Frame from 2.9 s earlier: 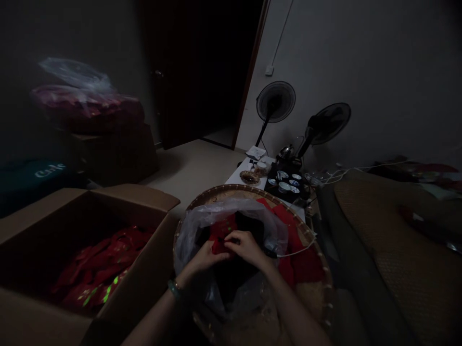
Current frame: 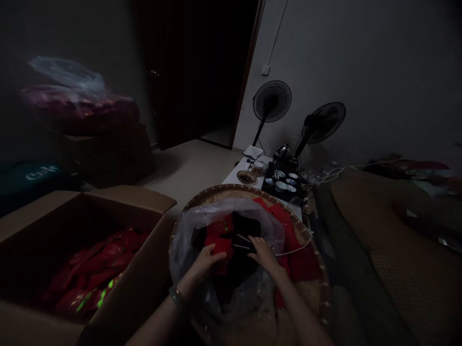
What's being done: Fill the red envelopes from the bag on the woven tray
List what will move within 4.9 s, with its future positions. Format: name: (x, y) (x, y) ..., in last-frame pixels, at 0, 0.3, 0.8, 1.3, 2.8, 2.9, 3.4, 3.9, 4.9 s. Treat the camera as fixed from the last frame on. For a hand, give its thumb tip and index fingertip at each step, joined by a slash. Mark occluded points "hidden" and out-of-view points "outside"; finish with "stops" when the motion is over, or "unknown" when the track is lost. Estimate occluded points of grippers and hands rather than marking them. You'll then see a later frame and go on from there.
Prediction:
red envelope: (222, 255) (225, 254) (232, 257) (230, 258) (229, 260) (229, 260) (227, 257) (225, 261) (221, 261)
black corded heat sealer: (252, 246) (254, 242) (247, 241) (247, 242) (244, 240) (244, 240) (254, 240) (249, 252) (249, 252)
left hand: (227, 254)/(229, 249) (232, 253)/(232, 250) (240, 255)/(239, 252) (239, 255)/(238, 253) (237, 255)/(237, 252) (236, 255)/(237, 253) (234, 257)/(233, 251) (231, 247)/(231, 245) (213, 236)/(215, 242)
right hand: (250, 254)/(246, 236) (250, 250)/(247, 233) (241, 246)/(237, 238) (241, 246)/(238, 236) (241, 244)/(238, 237) (241, 244)/(238, 238) (248, 242)/(248, 233) (231, 242)/(231, 247) (225, 267)/(224, 264)

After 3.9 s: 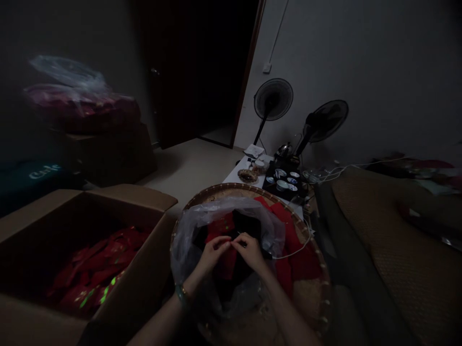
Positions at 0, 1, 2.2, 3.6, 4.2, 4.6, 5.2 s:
red envelope: (226, 259) (222, 259) (216, 247) (218, 259) (225, 240) (226, 247) (229, 248)
left hand: (231, 246)/(231, 243) (213, 234)/(216, 240) (213, 243)/(210, 234) (217, 251)/(220, 242) (217, 248)/(221, 245) (219, 253)/(224, 250) (223, 256)/(226, 252)
right hand: (231, 241)/(232, 246) (226, 265)/(224, 262) (215, 255)/(217, 245) (224, 248)/(221, 252) (234, 240)/(233, 244) (234, 242)/(237, 245) (236, 247)/(232, 246)

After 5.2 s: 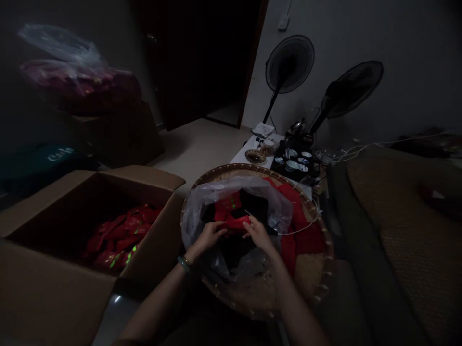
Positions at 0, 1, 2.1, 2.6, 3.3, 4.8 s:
left hand: (229, 231)/(233, 227) (229, 235)/(231, 216) (214, 222)/(214, 209) (219, 218)/(218, 213) unknown
right hand: (242, 223)/(238, 222) (237, 221)/(229, 226) (219, 262)/(213, 239) (217, 259)/(214, 245) (224, 250)/(221, 241) (250, 226)/(245, 225)

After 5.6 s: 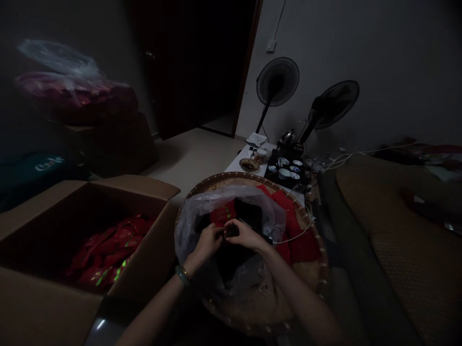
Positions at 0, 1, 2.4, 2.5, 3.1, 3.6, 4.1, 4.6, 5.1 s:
red envelope: (223, 231) (219, 230) (220, 227) (220, 228) (223, 231) (221, 232) (229, 236) (230, 244) (228, 242)
left hand: (219, 236)/(227, 233) (217, 235)/(222, 225) (215, 233)/(219, 224) (215, 234)/(219, 224) (219, 239)/(222, 237) (224, 243)/(224, 223) (226, 250)/(227, 243) (230, 243)/(231, 242) (228, 232)/(226, 234)
right hand: (228, 241)/(225, 227) (230, 237)/(223, 231) (222, 249)/(222, 239) (223, 248)/(223, 241) (224, 245)/(222, 244) (227, 238)/(224, 238) (237, 233)/(239, 233) (231, 240)/(233, 241) (231, 233)/(232, 229)

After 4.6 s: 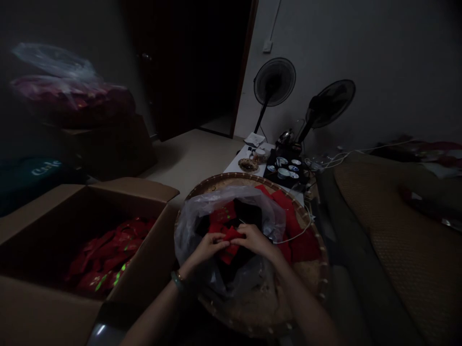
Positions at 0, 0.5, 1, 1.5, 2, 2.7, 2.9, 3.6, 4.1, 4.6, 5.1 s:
red envelope: (230, 246) (228, 244) (224, 243) (228, 246) (224, 237) (222, 242) (222, 242) (225, 237) stops
left hand: (230, 245)/(231, 243) (227, 234)/(226, 235) (221, 229)/(219, 225) (226, 239)/(223, 236) (218, 235)/(222, 226) (220, 236)/(223, 236) (220, 240)/(223, 236) (224, 240)/(228, 237) (220, 236)/(223, 234) (217, 241)/(221, 232) (217, 242)/(222, 232)
right hand: (231, 242)/(233, 243) (231, 234)/(232, 231) (224, 245)/(225, 242) (227, 241)/(228, 238) (236, 266)/(229, 254) (238, 252)/(235, 247) (239, 248)/(238, 242) (241, 244)/(239, 236) (237, 249)/(238, 241) (237, 243)/(235, 237) (232, 248)/(228, 236)

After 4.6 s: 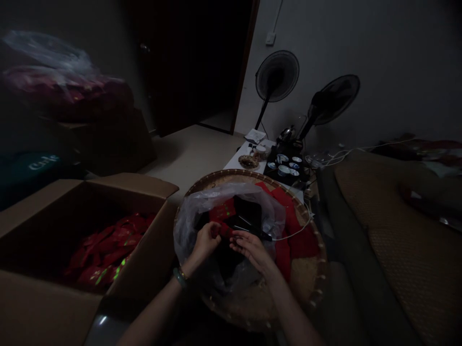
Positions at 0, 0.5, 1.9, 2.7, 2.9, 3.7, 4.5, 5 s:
red envelope: (223, 231) (222, 232) (227, 243) (225, 237) (225, 235) (227, 237) (228, 248) (227, 248)
left hand: (216, 237)/(220, 228) (217, 239)/(221, 229) (232, 248)/(232, 238) (225, 249)/(231, 236) (225, 250)/(229, 235) (227, 247)/(230, 232) (229, 240)/(231, 235) (227, 235)/(228, 238)
right hand: (236, 240)/(234, 233) (231, 244)/(227, 233) (229, 235)/(230, 233) (232, 244)/(229, 244) (231, 241)/(230, 241) (246, 244)/(241, 239) (230, 240)/(230, 235) (226, 246)/(231, 253)

